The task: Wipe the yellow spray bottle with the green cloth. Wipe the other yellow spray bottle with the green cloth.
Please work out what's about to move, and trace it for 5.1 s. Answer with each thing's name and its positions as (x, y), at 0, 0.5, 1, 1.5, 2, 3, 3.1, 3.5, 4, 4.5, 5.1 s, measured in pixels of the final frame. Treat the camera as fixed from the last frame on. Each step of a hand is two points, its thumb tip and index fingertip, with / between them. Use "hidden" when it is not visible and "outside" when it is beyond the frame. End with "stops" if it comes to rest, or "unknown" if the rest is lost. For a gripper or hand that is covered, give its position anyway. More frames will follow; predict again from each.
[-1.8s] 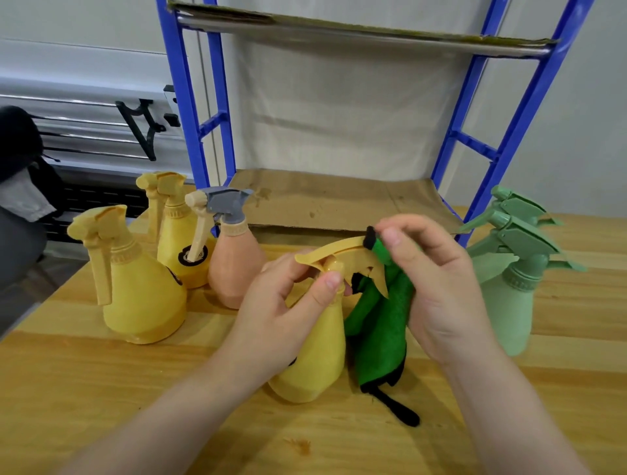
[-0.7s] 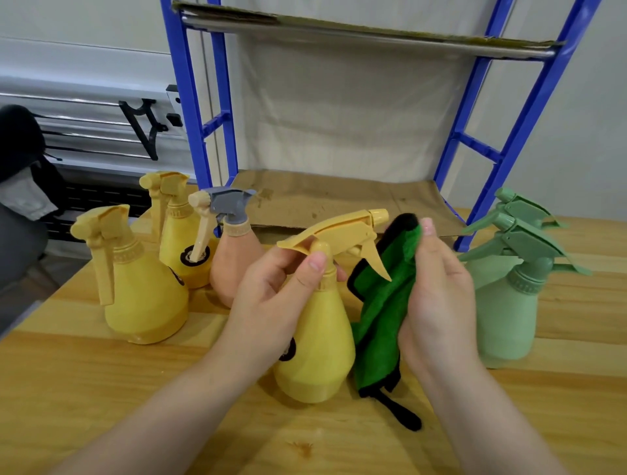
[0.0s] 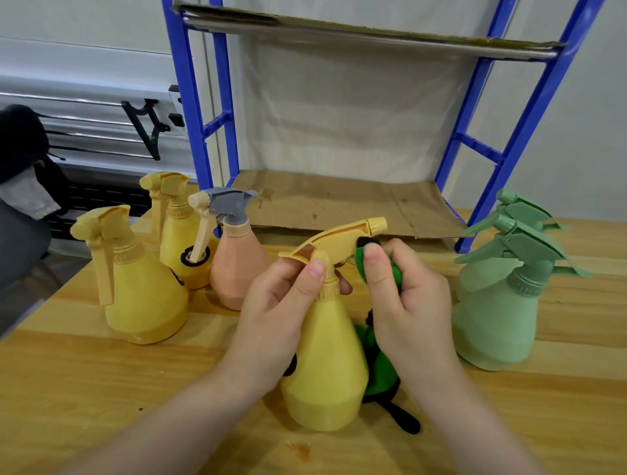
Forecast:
yellow spray bottle: (325, 338) (314, 314) (321, 318) (379, 257) (434, 264) (443, 266) stops
yellow spray bottle: (137, 282) (137, 282) (137, 282) (137, 282) (137, 282) (137, 282) (137, 282) (137, 282) (137, 282) (129, 292) (270, 307)
green cloth with black trim: (377, 338) (378, 339) (388, 335) (474, 367) (475, 372) (413, 333) (382, 327) (282, 339) (295, 350) (298, 350) (390, 311)
left hand: (319, 264)/(342, 279) (301, 250)/(326, 260) (312, 245)/(326, 258) (373, 211)/(382, 204) (443, 229)/(442, 215) (379, 257)/(389, 261) (358, 244)/(372, 246) (248, 228)/(264, 221) (103, 274)/(106, 243) (113, 255)/(115, 229) (265, 267)/(280, 257)
right hand: (366, 247)/(367, 280) (355, 246)/(352, 271) (365, 269)/(363, 261) (462, 286)/(461, 279) (490, 326)/(467, 273) (443, 252)/(425, 249) (422, 254)/(401, 241) (330, 266)/(302, 254) (299, 269)/(287, 272) (311, 268)/(293, 270) (422, 262)/(404, 236)

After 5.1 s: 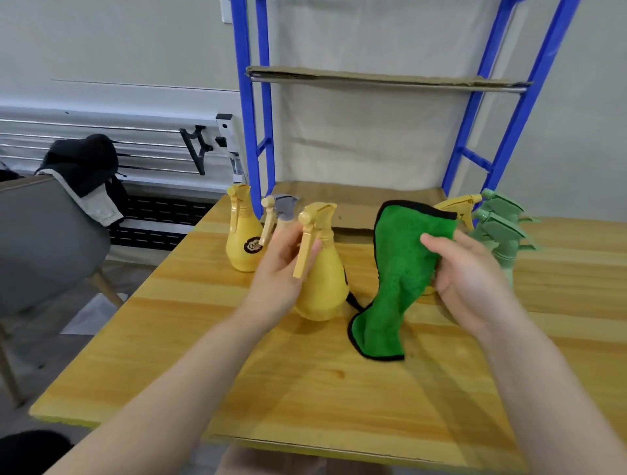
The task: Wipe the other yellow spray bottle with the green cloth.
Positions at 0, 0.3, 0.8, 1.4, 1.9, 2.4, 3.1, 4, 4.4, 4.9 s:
yellow spray bottle: (320, 268) (345, 252) (353, 255) (342, 255) (326, 232) (347, 272) (368, 266) (340, 253) (335, 250) (352, 294)
green cloth with black trim: (400, 274) (375, 286) (368, 311) (365, 298) (368, 297) (369, 303) (378, 312) (368, 302) (372, 303) (375, 314)
left hand: (320, 240)/(328, 235) (348, 230)/(354, 221) (351, 245)/(352, 226) (343, 235)/(344, 229) (310, 206)/(311, 196) (353, 248)/(359, 241) (352, 234)/(365, 230) (303, 212)/(322, 205) (297, 201)/(305, 197) (341, 225)/(357, 225)
right hand: (420, 240)/(408, 224) (391, 268)/(376, 244) (354, 261)/(358, 229) (350, 275)/(355, 236) (354, 275)/(364, 236) (353, 276)/(352, 244) (354, 266)/(358, 250) (343, 287)/(352, 241) (350, 282)/(354, 241) (354, 284)/(348, 273)

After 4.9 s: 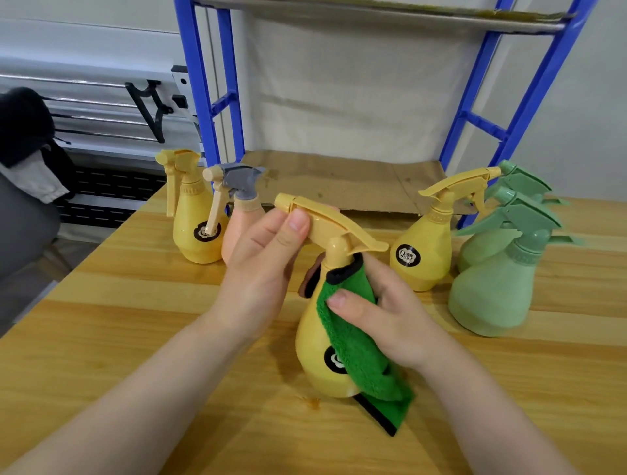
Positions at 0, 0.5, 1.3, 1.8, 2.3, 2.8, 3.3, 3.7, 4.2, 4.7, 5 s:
yellow spray bottle: (328, 309) (338, 273) (316, 239) (317, 244) (342, 283) (333, 264) (310, 237) (318, 241) (332, 262) (311, 246) (309, 259)
green cloth with black trim: (360, 338) (355, 354) (338, 293) (363, 324) (359, 338) (348, 325) (357, 323) (370, 328) (365, 345) (364, 335) (388, 296)
left hand: (311, 209)/(336, 209) (359, 267)/(345, 237) (302, 207)/(314, 191) (295, 205)/(317, 185) (353, 259)/(367, 232) (313, 234)/(339, 225) (256, 201)/(286, 192) (259, 205)/(284, 177) (297, 221)/(319, 205) (289, 209)/(311, 197) (302, 216)/(318, 215)
right hand: (331, 295)/(323, 277) (324, 271)/(335, 239) (304, 287)/(343, 219) (331, 280)/(344, 225) (330, 288)/(330, 278) (308, 284)/(323, 238) (330, 282)/(352, 221) (382, 232)/(354, 243) (353, 255)/(333, 283) (352, 242)/(360, 295) (435, 205)/(399, 238)

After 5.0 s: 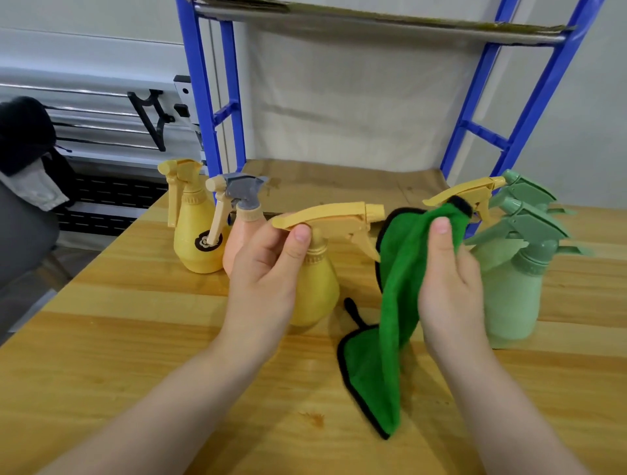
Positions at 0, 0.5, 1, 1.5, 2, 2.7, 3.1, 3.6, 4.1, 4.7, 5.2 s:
yellow spray bottle: (313, 271) (350, 281) (347, 297) (339, 302) (331, 291) (373, 369) (356, 327) (348, 302) (361, 284) (355, 284) (354, 276)
green cloth with black trim: (394, 309) (378, 323) (400, 323) (387, 325) (383, 336) (445, 374) (422, 351) (433, 308) (384, 318) (389, 323) (393, 326)
left hand: (306, 227)/(322, 226) (348, 260)/(360, 251) (352, 258)/(364, 255) (342, 255)/(360, 258) (313, 234)/(333, 239) (373, 315)/(384, 295) (365, 285)/(386, 269) (359, 276)/(362, 255) (359, 304)/(359, 288) (369, 291)/(371, 264) (365, 279)/(362, 247)
right hand: (441, 216)/(403, 249) (369, 253)/(372, 251) (426, 243)/(400, 254) (388, 251)/(380, 299) (390, 234)/(378, 299) (394, 250)/(417, 313) (415, 210)/(388, 263) (496, 203)/(429, 218) (376, 250)/(384, 241) (386, 245)/(386, 254) (385, 232)/(376, 275)

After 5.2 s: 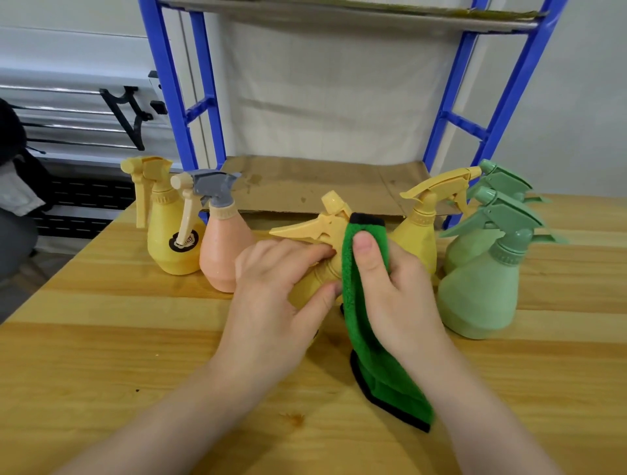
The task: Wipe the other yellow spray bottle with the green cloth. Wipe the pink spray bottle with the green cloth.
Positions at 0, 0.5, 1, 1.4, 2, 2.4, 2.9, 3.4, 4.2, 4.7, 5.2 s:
yellow spray bottle: (321, 274) (314, 276) (326, 280) (383, 275) (377, 266) (362, 256) stops
pink spray bottle: (226, 235) (226, 235) (226, 235) (226, 235) (226, 235) (226, 235) (226, 235) (236, 241) (259, 271) (235, 240) (252, 259)
green cloth with black trim: (367, 323) (378, 356) (401, 350) (466, 353) (491, 369) (416, 376) (302, 339) (297, 325) (290, 324) (279, 318) (291, 329)
left hand: (339, 276)/(337, 243) (329, 266)/(320, 235) (333, 255)/(330, 227) (380, 247)/(374, 222) (375, 253)/(361, 215) (265, 272)/(277, 268) (215, 235)/(181, 198) (233, 216)/(231, 211) (270, 241)/(273, 217) (195, 201)/(223, 190) (233, 217)/(261, 202)
right hand: (356, 226)/(350, 271) (366, 232)/(385, 274) (426, 215)/(398, 254) (517, 232)/(472, 246) (481, 257)/(478, 246) (389, 274)/(387, 263) (302, 245)/(300, 229) (293, 236)/(288, 224) (256, 271)/(267, 228) (243, 280)/(272, 223) (253, 275)/(267, 236)

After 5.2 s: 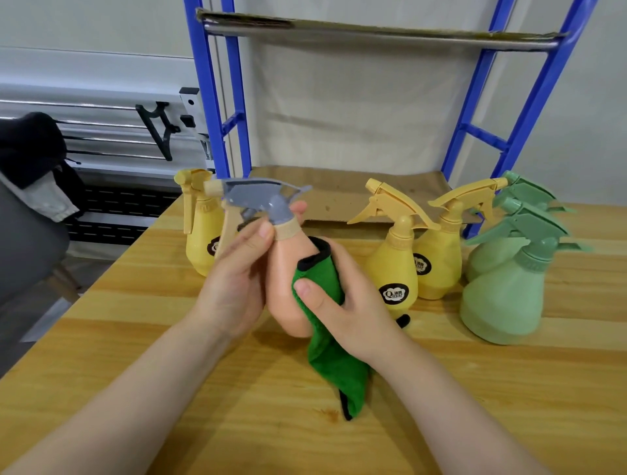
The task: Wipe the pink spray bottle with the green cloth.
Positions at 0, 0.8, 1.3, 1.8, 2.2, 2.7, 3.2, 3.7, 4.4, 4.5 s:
pink spray bottle: (291, 262) (314, 279) (317, 275) (298, 248) (287, 243) (317, 286) (332, 276) (322, 276) (288, 239) (291, 241)
green cloth with black trim: (328, 328) (327, 332) (336, 355) (320, 304) (341, 319) (337, 340) (356, 366) (335, 329) (342, 325) (343, 326)
left hand: (278, 224)/(299, 210) (312, 249)/(326, 242) (337, 265)/(337, 242) (274, 218)/(284, 212) (245, 208)/(263, 195) (324, 259)/(345, 239) (348, 278)/(339, 239) (308, 245)/(321, 230) (230, 198)/(251, 181) (236, 199)/(257, 184)
right hand: (296, 277)/(303, 242) (304, 269)/(318, 249) (309, 265)/(323, 240) (290, 283)/(328, 230) (311, 274)/(332, 224) (302, 290)/(304, 256) (321, 280)/(328, 263) (294, 276)/(322, 246) (311, 277)/(340, 225) (314, 273)/(336, 227)

